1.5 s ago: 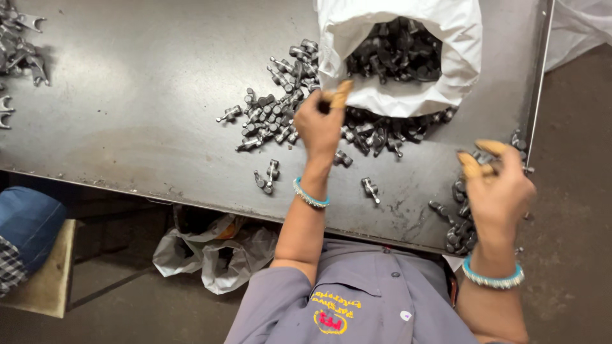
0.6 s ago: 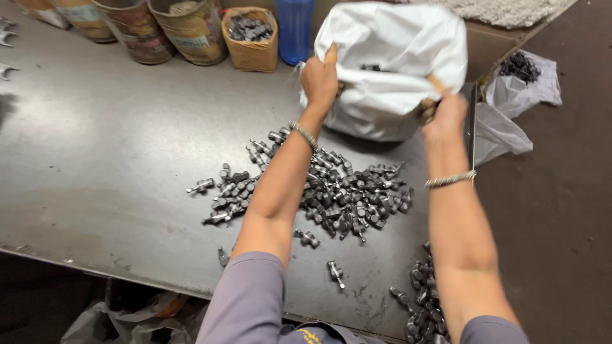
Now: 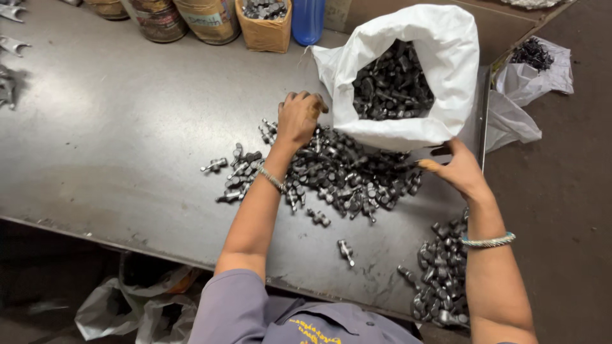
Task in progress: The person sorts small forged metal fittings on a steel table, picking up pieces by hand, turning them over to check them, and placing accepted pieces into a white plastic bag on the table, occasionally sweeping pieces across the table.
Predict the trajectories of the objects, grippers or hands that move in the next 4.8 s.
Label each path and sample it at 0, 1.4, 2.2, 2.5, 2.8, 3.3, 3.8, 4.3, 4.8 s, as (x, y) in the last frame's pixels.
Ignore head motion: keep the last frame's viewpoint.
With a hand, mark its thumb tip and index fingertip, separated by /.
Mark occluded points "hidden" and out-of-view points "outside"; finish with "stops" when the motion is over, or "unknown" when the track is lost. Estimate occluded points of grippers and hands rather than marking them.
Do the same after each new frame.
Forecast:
small forged metal fitting: hidden hidden hidden hidden hidden hidden (394, 250) (400, 254) (407, 259)
left hand: (328, 104)/(328, 99) (370, 171)/(387, 156) (339, 267)/(335, 224) (342, 256)/(338, 213) (343, 266)/(344, 230) (352, 260)/(365, 275) (364, 266)/(352, 245) (366, 263)/(365, 249) (355, 272)/(367, 241)
right hand: (417, 155)/(434, 143) (384, 260)/(396, 241) (366, 285)/(374, 264) (370, 289)/(376, 275) (389, 287)/(398, 268) (374, 285)/(377, 272) (379, 263)/(394, 244) (400, 264)/(413, 249) (417, 268)/(411, 247)

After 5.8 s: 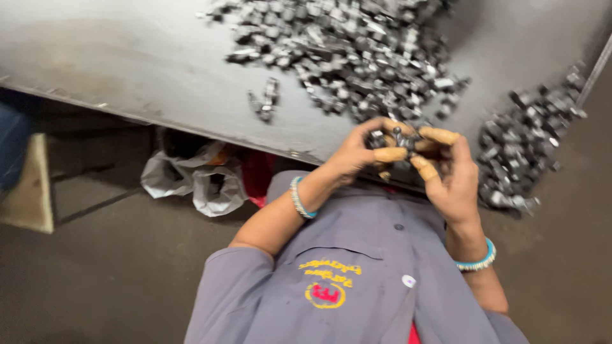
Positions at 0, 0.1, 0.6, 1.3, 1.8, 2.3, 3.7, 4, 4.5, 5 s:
small forged metal fitting: (404, 143) (380, 133) outside outside hidden hidden hidden hidden hidden hidden
small forged metal fitting: hidden hidden (438, 116) (439, 125) (414, 143) (437, 149) (384, 145) (354, 137) (371, 144) (358, 150)
small forged metal fitting: hidden hidden hidden hidden hidden hidden hidden (417, 136) (444, 141) (369, 136)
left hand: (397, 154)/(404, 134) (398, 144)/(404, 130) outside outside (331, 76)/(341, 67) (397, 137)/(409, 139) (381, 122)/(399, 129) (381, 141)/(383, 123) (393, 153)/(397, 136) (362, 112)/(387, 115)
right hand: (420, 159)/(431, 134) (416, 152)/(433, 127) (434, 125)/(436, 107) (426, 133)/(430, 116) (406, 148)/(427, 137) (451, 148)/(438, 141) (416, 139)/(423, 111) (407, 143)/(417, 126) (454, 147)/(447, 129) (400, 147)/(423, 127)

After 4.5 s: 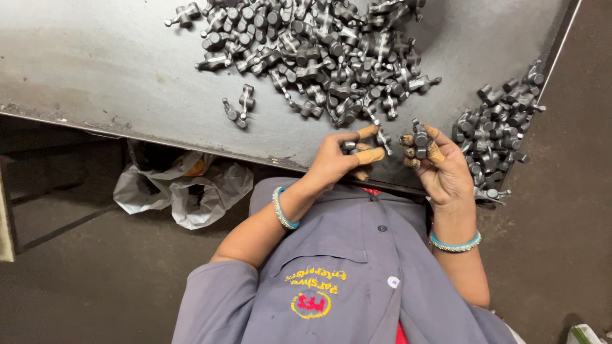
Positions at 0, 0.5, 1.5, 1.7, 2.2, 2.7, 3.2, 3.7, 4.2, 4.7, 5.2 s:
small forged metal fitting: (351, 146) (338, 152) (343, 161) (343, 160) (342, 161) (361, 162) (374, 125) hidden hidden hidden hidden
small forged metal fitting: (420, 140) (348, 138) (353, 150) (353, 152) (354, 153) (372, 152) (389, 119) hidden hidden hidden hidden
small forged metal fitting: hidden hidden (394, 106) (395, 106) (403, 127) (397, 140) (401, 101) hidden hidden hidden hidden
small forged metal fitting: hidden hidden hidden hidden hidden hidden hidden (396, 95) (413, 128) (410, 135) hidden
left hand: (373, 153)/(375, 137) (339, 114)/(364, 116) (347, 126)/(364, 127) (345, 129)/(358, 127) (348, 132)/(360, 128) (363, 139)/(378, 134) (387, 91)/(403, 76) outside (379, 130)/(383, 111) (380, 132)/(383, 124) (367, 131)/(372, 125)
right hand: (429, 145)/(422, 128) (378, 147)/(399, 126) (385, 119)/(403, 97) (393, 117)/(404, 101) (404, 138)/(412, 123) (412, 145)/(405, 127) (402, 113)/(410, 97) (391, 104)/(395, 86) (416, 137)/(418, 119) (414, 144)/(422, 128) (400, 90)/(390, 72)

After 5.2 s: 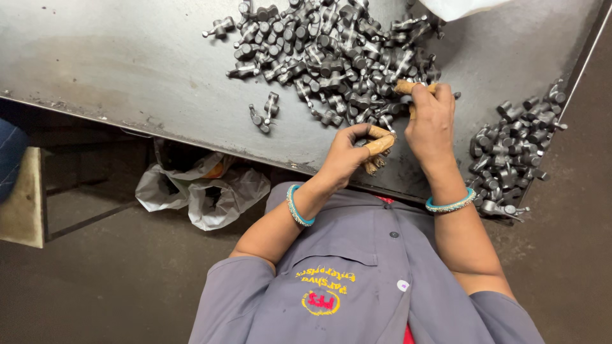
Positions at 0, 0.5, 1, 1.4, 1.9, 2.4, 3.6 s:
small forged metal fitting: (409, 99) (410, 132) (399, 141) (340, 125) (206, 22) hidden hidden
left hand: (384, 142)/(389, 137) (387, 147)/(386, 138) (385, 142)/(384, 123) (348, 119)/(344, 118) outside/(209, 3) unknown
right hand: (418, 104)/(409, 87) (413, 150)/(428, 127) (405, 151)/(421, 135) (415, 111)/(434, 88) (428, 100)/(446, 81) (424, 98)/(442, 80) (410, 154)/(409, 137)

